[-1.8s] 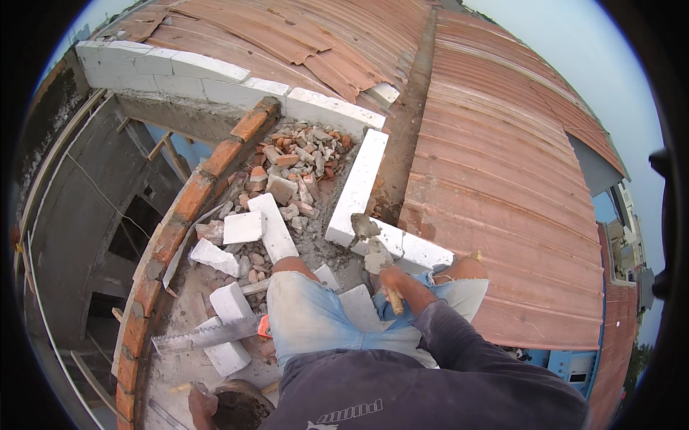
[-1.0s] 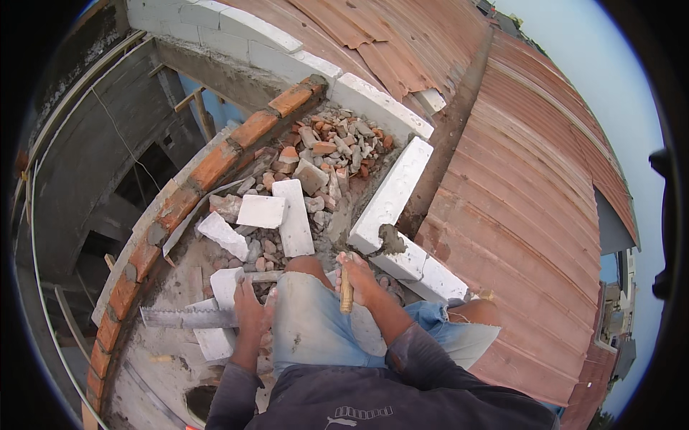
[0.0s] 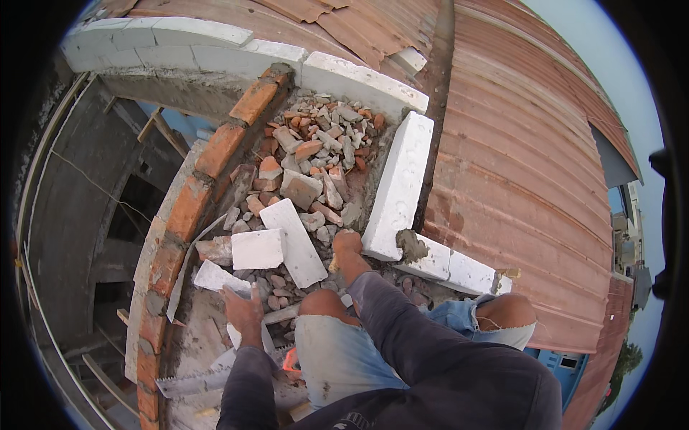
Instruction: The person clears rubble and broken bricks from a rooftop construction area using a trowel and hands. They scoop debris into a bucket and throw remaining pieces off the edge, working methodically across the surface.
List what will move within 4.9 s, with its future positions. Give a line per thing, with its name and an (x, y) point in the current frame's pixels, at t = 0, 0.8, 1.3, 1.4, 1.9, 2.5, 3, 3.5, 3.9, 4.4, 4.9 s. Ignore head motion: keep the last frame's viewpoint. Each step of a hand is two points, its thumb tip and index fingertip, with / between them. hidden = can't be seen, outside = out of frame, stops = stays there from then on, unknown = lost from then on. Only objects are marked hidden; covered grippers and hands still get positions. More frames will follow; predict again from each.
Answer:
mortar-covered trowel with wooden handle: (347, 233) (354, 206) (367, 178) (366, 176) (374, 158) (381, 151) (350, 240) (268, 408) (266, 410) (283, 412) outside
left hand: (254, 287)/(221, 287) (254, 291)/(222, 288) (254, 293)/(222, 290) (254, 292)/(221, 289) (253, 295)/(222, 292) (256, 294)/(222, 291) (251, 324)/(229, 319) outside outside outside outside
right hand: (344, 229)/(345, 238) (350, 203)/(354, 211) (364, 177)/(361, 181) (362, 178)/(363, 183) (371, 161)/(368, 164) (376, 155)/(375, 164) (344, 222)/(352, 229) outside (306, 425)/(296, 417) (304, 416)/(297, 405) (285, 409)/(274, 394)

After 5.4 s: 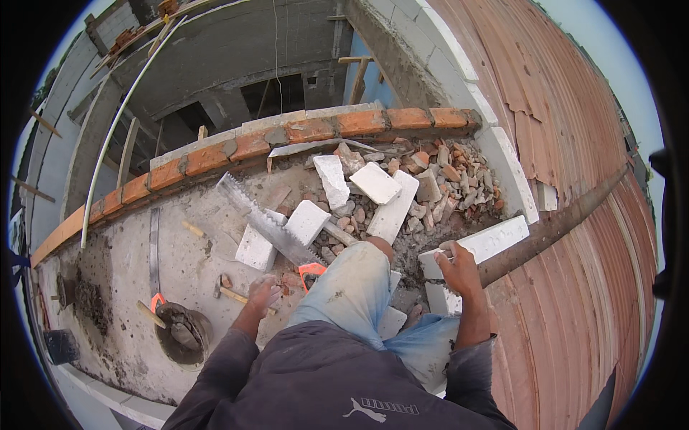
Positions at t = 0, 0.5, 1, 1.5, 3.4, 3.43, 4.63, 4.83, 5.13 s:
coarse-toothed saw with orange handle: (274, 233) (250, 245) (169, 313) (190, 340) (204, 293) stops
rectangular white block: (261, 241) (261, 241) (261, 241) (261, 241) (200, 47) (202, 46) hidden hidden hidden
white slab with mortar spots: (368, 287) (368, 287) (368, 287) (368, 287) (368, 287) (368, 287) (360, 281) (389, 232) (396, 223)
left hand: (270, 278)/(272, 278) (262, 267)/(259, 272) (186, 338)/(190, 343) (208, 372)/(207, 376) (181, 95)/(190, 112) (193, 100)/(198, 115) (335, 266)/(329, 281) (335, 203)/(313, 211) (352, 187)/(323, 193)
right hand: (438, 254)/(443, 248) (404, 277)/(411, 268) (379, 329)/(385, 321) (312, 247)/(331, 228) (411, 377)/(421, 376) (408, 371)/(417, 372) (374, 292)/(384, 284) (395, 239)/(405, 236) (400, 213)/(402, 219)

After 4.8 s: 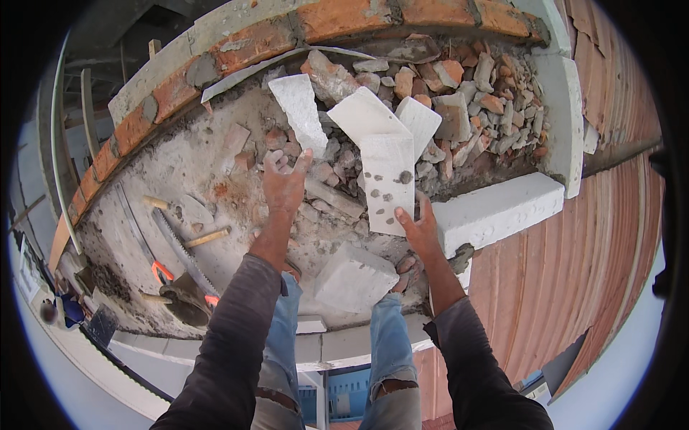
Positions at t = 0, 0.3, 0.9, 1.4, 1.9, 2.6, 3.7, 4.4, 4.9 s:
white slab with mortar spots: (389, 183) (401, 163) (394, 204) (333, 366) hidden hidden hidden hidden hidden
jagged white block fragment: (298, 112) (296, 105) (346, 148) (246, 312) hidden hidden hidden hidden hidden
long white slab: (415, 129) (415, 129) (414, 156) (336, 336) hidden hidden hidden hidden hidden
narrow grey concrete strip: (326, 193) (326, 193) (326, 193) (326, 193) (326, 193) (326, 193) (320, 192) (82, 94) hidden
left hand: (308, 152)/(282, 154) (335, 119)/(296, 120) (367, 144)/(329, 143) (277, 304)/(252, 291) (46, 226)/(59, 210) (312, 304)/(310, 298) (312, 304)/(309, 301) (215, 362)/(217, 360) (262, 412)/(268, 390)
right hand: (394, 208)/(411, 189) (406, 163)/(410, 154) (399, 206)/(404, 185) (341, 359)/(335, 338) (99, 116)/(132, 96) (292, 243)/(285, 209) (347, 228)/(348, 208) (92, 120)/(100, 66) (71, 227)/(71, 181)

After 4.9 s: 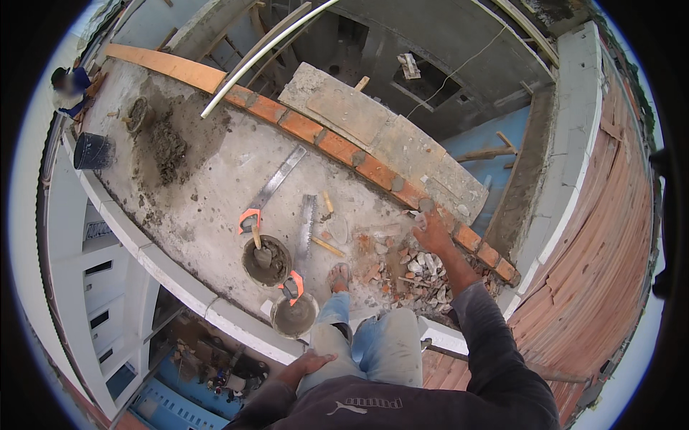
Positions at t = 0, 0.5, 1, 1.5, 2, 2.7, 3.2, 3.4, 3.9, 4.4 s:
dry grey trowel with pale handle: (334, 219) (334, 219) (357, 207) (354, 253) (392, 257) (406, 290) (406, 290) (406, 290) hidden hidden
long brick chunk with white plaster: (441, 251) (441, 251) (441, 251) (441, 251) (441, 251) (441, 251) (434, 259) (435, 262) (436, 261) (423, 276)
square brick chunk with grey mortar: (457, 291) (457, 291) (457, 291) (457, 291) (457, 291) (457, 291) (455, 294) (451, 291) (427, 278) (418, 300)
left hand: (333, 358)/(315, 351) (330, 302)/(318, 303) (330, 253)/(323, 260) (325, 291)/(318, 294) (308, 340)/(296, 345) (426, 259)/(444, 252) (428, 259)/(446, 247) (428, 261)/(439, 250) (436, 266)/(437, 250) (431, 283)/(422, 273)
right hand: (411, 227)/(421, 214) (335, 234)/(333, 230) (367, 227)/(372, 224) (356, 267)/(361, 269) (386, 276)/(390, 279) (443, 293)/(456, 296) (445, 290)/(454, 294) (443, 292)/(446, 296) (435, 285)/(426, 275) (426, 306)/(416, 292)

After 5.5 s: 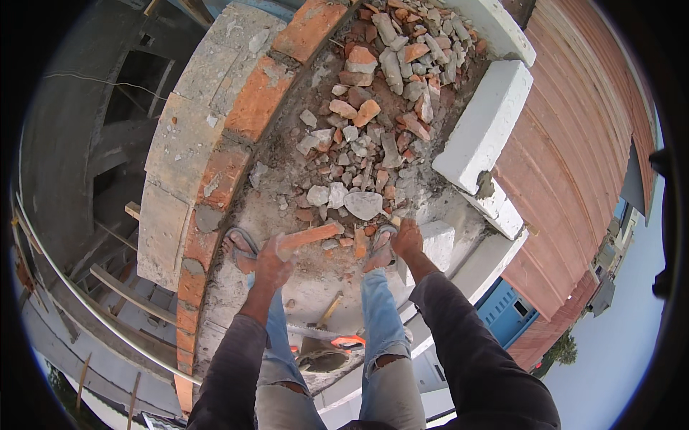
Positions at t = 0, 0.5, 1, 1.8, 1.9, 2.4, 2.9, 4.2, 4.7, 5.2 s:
dry grey trowel with pale handle: (374, 209) (385, 212) (427, 155) (363, 182) (362, 187) (350, 257) (170, 203) (354, 226) (254, 264) (228, 232)
handful of brick and concrete rubble: hidden hidden (355, 156) (361, 154) (360, 158) (313, 213) (61, 166) hidden hidden hidden
handful of small rubble bits: hidden hidden hidden hidden hidden hidden (279, 211) (346, 193) (186, 227) (49, 161)
left hand: (295, 254)/(281, 235) (361, 170)/(346, 167) (331, 269)/(309, 253) (384, 166)/(346, 115) (384, 171)/(348, 121) (336, 247)/(287, 183) (65, 253)/(54, 264) (356, 210)/(323, 172) (240, 248)/(214, 190) (101, 252)/(89, 245)
right hand: (394, 234)/(402, 223) (396, 242)/(406, 234) (411, 175)/(420, 174) (360, 195)/(363, 191) (359, 200)/(361, 195) (328, 288)/(333, 278) (157, 259)/(170, 247) (351, 241)/(354, 231) (229, 293)/(238, 279) (220, 290)/(230, 279)

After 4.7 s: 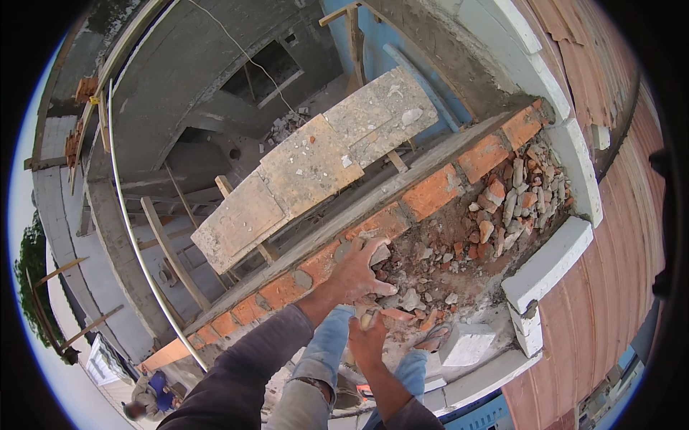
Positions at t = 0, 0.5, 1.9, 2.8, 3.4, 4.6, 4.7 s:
dry grey trowel with pale handle: (369, 304) (352, 269) (392, 316) (479, 307) (504, 256) (460, 311) (429, 296)
handful of small rubble bits: (379, 266) (268, 119) hidden hidden hidden hidden hidden
handful of brick and plaster pieces: hidden (411, 300) (405, 286) hidden hidden hidden hidden
handful of broken brick chunks: hidden (492, 216) (492, 216) (492, 216) (506, 215) (447, 267) (406, 249)
left hand: (391, 294)/(384, 242) (227, 219)/(212, 202) (409, 302)/(385, 267) (378, 287)/(364, 264) (508, 213)/(482, 176) (472, 289)/(414, 256) (437, 268)/(370, 234)
right hand: (354, 318)/(363, 311) (333, 311)/(340, 306) (374, 329)/(381, 327) (459, 322)/(459, 325) (491, 265)/(495, 268) (450, 338)/(457, 331) (417, 324)/(424, 316)

